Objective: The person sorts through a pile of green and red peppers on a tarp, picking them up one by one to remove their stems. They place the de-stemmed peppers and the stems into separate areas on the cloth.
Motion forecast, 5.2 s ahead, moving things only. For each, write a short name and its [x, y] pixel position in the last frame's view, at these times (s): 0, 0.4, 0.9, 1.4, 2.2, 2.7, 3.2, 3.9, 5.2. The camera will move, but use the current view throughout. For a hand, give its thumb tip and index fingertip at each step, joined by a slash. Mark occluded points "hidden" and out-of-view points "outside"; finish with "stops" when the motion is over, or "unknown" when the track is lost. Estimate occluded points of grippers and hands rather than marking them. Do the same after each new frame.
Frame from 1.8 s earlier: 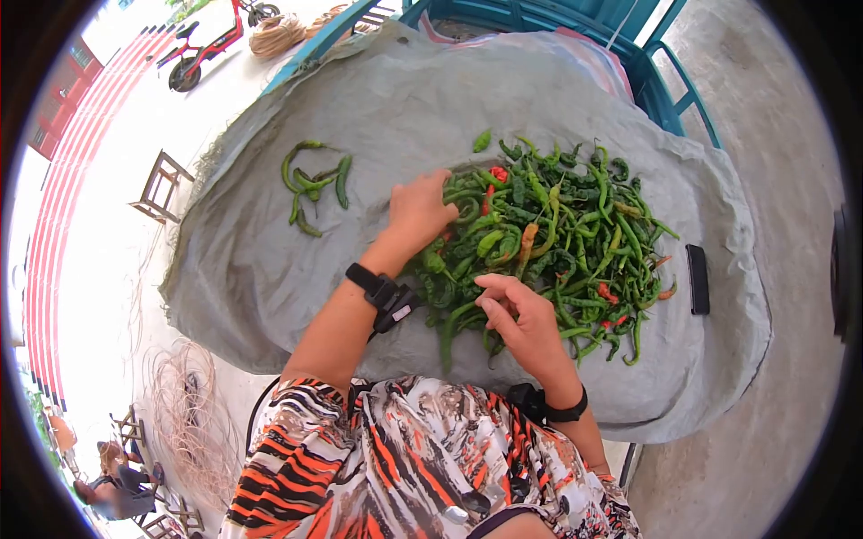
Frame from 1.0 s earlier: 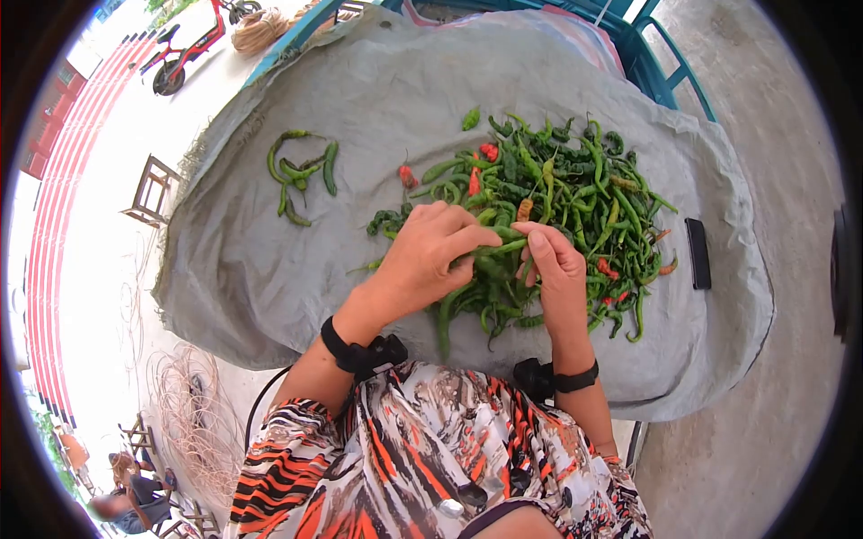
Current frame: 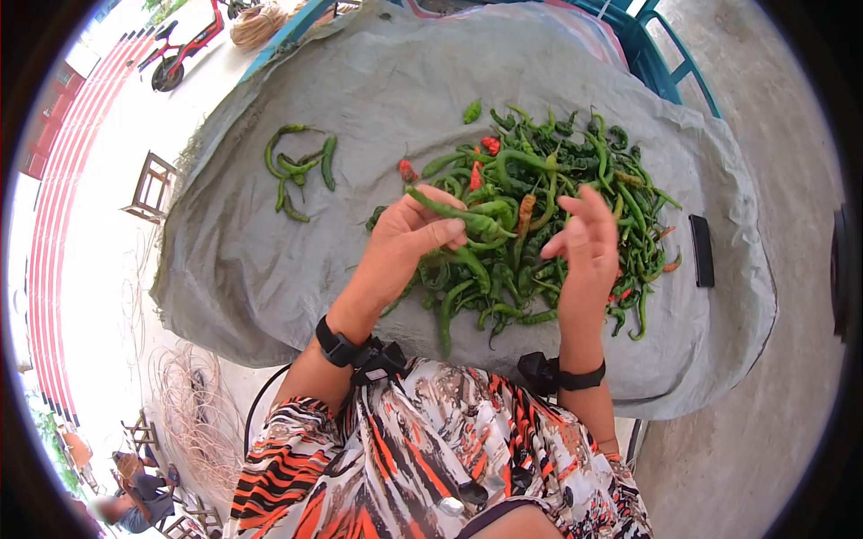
curled light green pepper: [496, 210] [523, 211] [468, 152] [468, 152] [468, 152] [468, 152] [468, 152] hidden hidden
tapered wrinkled green pepper: [458, 216] [452, 208] [475, 242] [485, 208] [485, 208] [485, 208] [485, 208] [485, 208] hidden
pointed light green pepper: hidden hidden hidden hidden hidden hidden [432, 193] [377, 175] [423, 193]
thin curved green pepper: hidden hidden hidden hidden hidden hidden hidden [426, 177] [479, 202]
left hand: [457, 223]/[457, 207] [448, 217]/[453, 200] [480, 252]/[481, 239] [410, 197]/[410, 171] [414, 184]/[408, 171] [431, 187]/[437, 157] [432, 212]/[425, 194] [414, 177]/[417, 160] [462, 199]/[461, 214]
right hand: [569, 221]/[579, 188] [529, 241]/[530, 211] [529, 243]/[515, 256] [546, 232]/[536, 211] [519, 253]/[508, 239] [510, 255]/[499, 245] [510, 260]/[499, 249] [530, 242]/[523, 222] [494, 239]/[507, 197]

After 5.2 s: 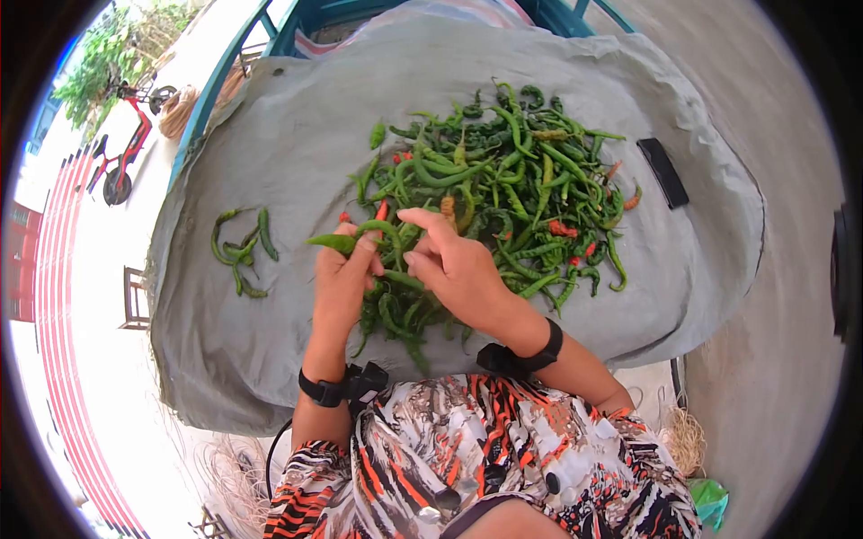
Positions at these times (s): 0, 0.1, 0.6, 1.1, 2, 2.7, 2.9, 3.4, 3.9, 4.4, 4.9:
pointed light green pepper: [334, 243] [330, 242] [325, 239] [358, 245] [374, 243] [382, 248] [378, 218] hidden hidden hidden hidden
thin curved green pepper: [384, 232] [381, 231] [414, 234] hidden hidden hidden hidden hidden hidden hidden hidden
wrinkled dark green pepper: hidden hidden hidden [496, 216] [458, 253] hidden hidden hidden hidden hidden hidden
short dark green pepper: hidden hidden hidden hidden hidden hidden [502, 223] [501, 225] [466, 265] [410, 229] hidden
left hand: [371, 233]/[378, 247] [369, 232]/[376, 246] [360, 230]/[348, 218] [386, 251]/[391, 247] [400, 250]/[424, 245] [367, 239]/[376, 226] [346, 230]/[335, 209] [431, 258]/[434, 230] [436, 263]/[441, 263] [388, 240]/[393, 226] [440, 253]/[453, 243]
right hand: [410, 260]/[409, 215] [416, 258]/[416, 211] [473, 226]/[474, 196] [529, 200]/[532, 199] [505, 223]/[492, 223] [453, 272]/[445, 273] [503, 233]/[505, 216] [518, 242]/[515, 223] [484, 276]/[479, 257] [518, 220]/[513, 205] [532, 238]/[526, 230]

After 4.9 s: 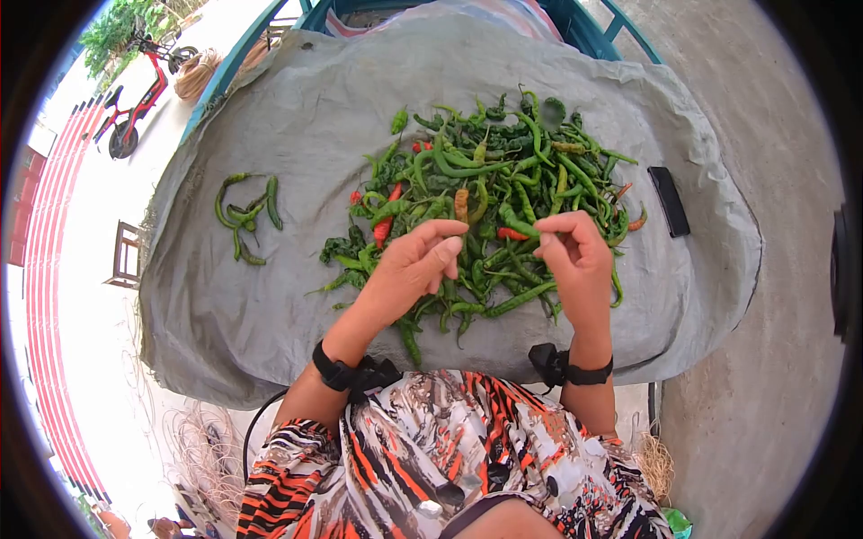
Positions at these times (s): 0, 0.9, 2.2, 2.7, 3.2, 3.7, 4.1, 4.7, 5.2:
small bent green pepper: [518, 222] [416, 199] hidden hidden hidden hidden hidden hidden hidden
straight green pepper: hidden hidden hidden hidden [500, 253] [447, 251] [472, 250] hidden hidden
glossy green pepper: hidden hidden hidden [533, 174] [515, 202] [495, 230] [516, 228] [507, 231] [450, 253]
left hand: [456, 239]/[467, 233] [408, 219]/[409, 203] [429, 221]/[446, 217] [500, 238]/[486, 209] [481, 232]/[488, 229] [398, 234]/[410, 243] [434, 228]/[445, 241] [467, 238]/[462, 219] [422, 223]/[415, 202]
right hand: [546, 238]/[541, 229] [514, 187]/[508, 174] [546, 201]/[540, 174] [534, 195]/[537, 168] [495, 264]/[488, 228] [516, 247]/[514, 232] [516, 242]/[518, 217] [519, 241]/[508, 225] [523, 231]/[523, 211]

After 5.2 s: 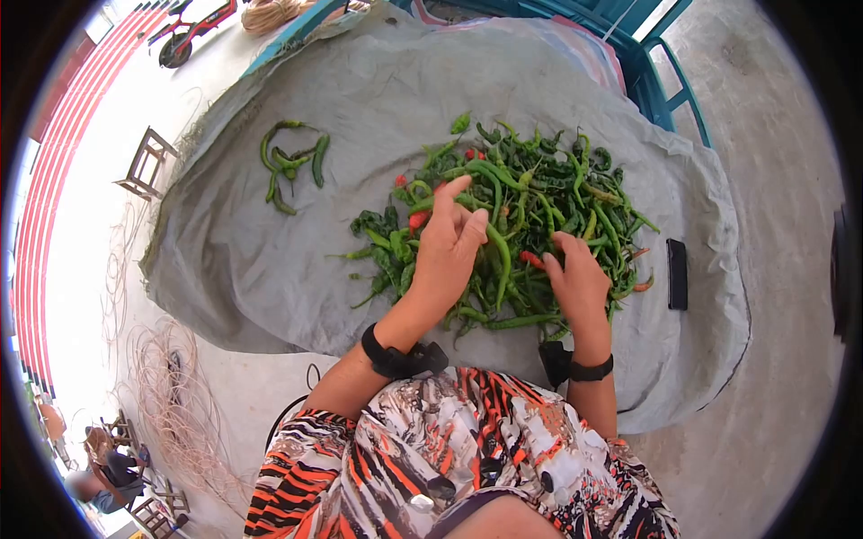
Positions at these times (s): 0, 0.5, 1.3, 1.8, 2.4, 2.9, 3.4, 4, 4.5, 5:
long light green pepper: hidden [550, 271] [512, 235] [485, 211] [460, 229] [468, 225] stops
long slender green pepper: hidden hidden hidden hidden hidden hidden hidden [572, 197] [509, 288] [528, 294]
left hand: [484, 215]/[480, 195] [522, 272]/[527, 257] [512, 272]/[521, 262] [489, 221]/[492, 226] [513, 257]/[514, 242] [516, 257]/[514, 245] [515, 279]/[516, 278] [509, 291]/[505, 268] [471, 217]/[500, 237] [513, 235]/[507, 219]
right hand: [555, 254]/[560, 235] [591, 250]/[598, 228] [568, 254]/[576, 228] [533, 255]/[526, 247] [516, 251]/[513, 236] [533, 269]/[529, 261] [541, 283]/[539, 273] [572, 210]/[578, 200] [548, 342]/[540, 327] [605, 254]/[610, 240]

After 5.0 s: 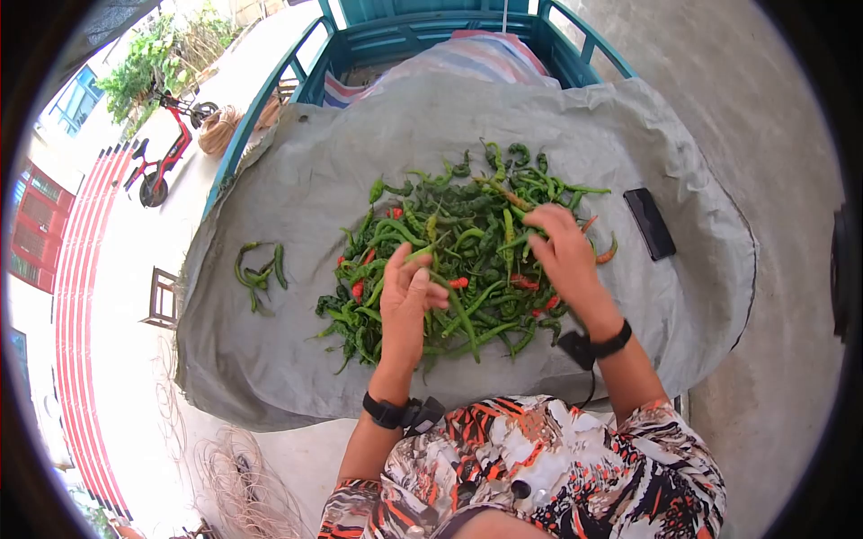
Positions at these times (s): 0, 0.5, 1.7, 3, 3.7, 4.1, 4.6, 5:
crinkled dark green pepper: hidden hidden hidden [468, 190] [460, 295] [469, 271] hidden hidden
left hand: [416, 267]/[416, 252] [447, 292]/[452, 281] [479, 316]/[477, 286] [472, 304]/[465, 270] [438, 273]/[450, 281] [461, 281]/[454, 260] [468, 309]/[471, 278] [469, 304]/[471, 278]
right hand: [534, 239]/[533, 221] [537, 215]/[531, 204] [497, 204]/[493, 194] [470, 199]/[467, 182] [479, 305]/[457, 283] [508, 220]/[495, 208] [478, 176]/[484, 154] [474, 194]/[472, 188]

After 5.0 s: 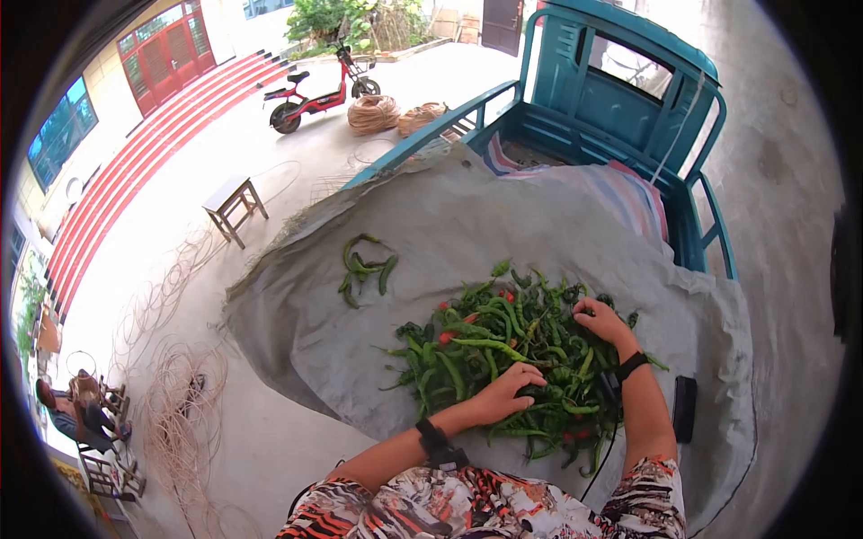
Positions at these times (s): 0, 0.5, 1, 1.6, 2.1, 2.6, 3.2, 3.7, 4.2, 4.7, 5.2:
small curled green pepper: [583, 310] [567, 345] [526, 368] hidden hidden hidden hidden hidden hidden hidden hidden
bumpy light green pepper: hidden hidden hidden [554, 372] [582, 352] [520, 373] hidden hidden hidden hidden hidden
left hand: [529, 404]/[544, 386] [535, 400]/[542, 385] [514, 356]/[522, 369] [503, 344]/[511, 359] [521, 371]/[528, 346] [522, 364]/[528, 367] [524, 364]/[538, 348] [528, 396]/[539, 392] [527, 386]/[543, 352] [529, 386]/[535, 355] [535, 283]/[520, 261]
right hand: [577, 319]/[577, 313] [561, 356]/[561, 345] [531, 402]/[516, 393] [557, 381]/[562, 360] [573, 375]/[583, 364] [544, 401]/[544, 390] [583, 390]/[588, 379] [556, 397]/[555, 390] [605, 379]/[606, 371] [612, 319]/[627, 307] [602, 319]/[612, 303]

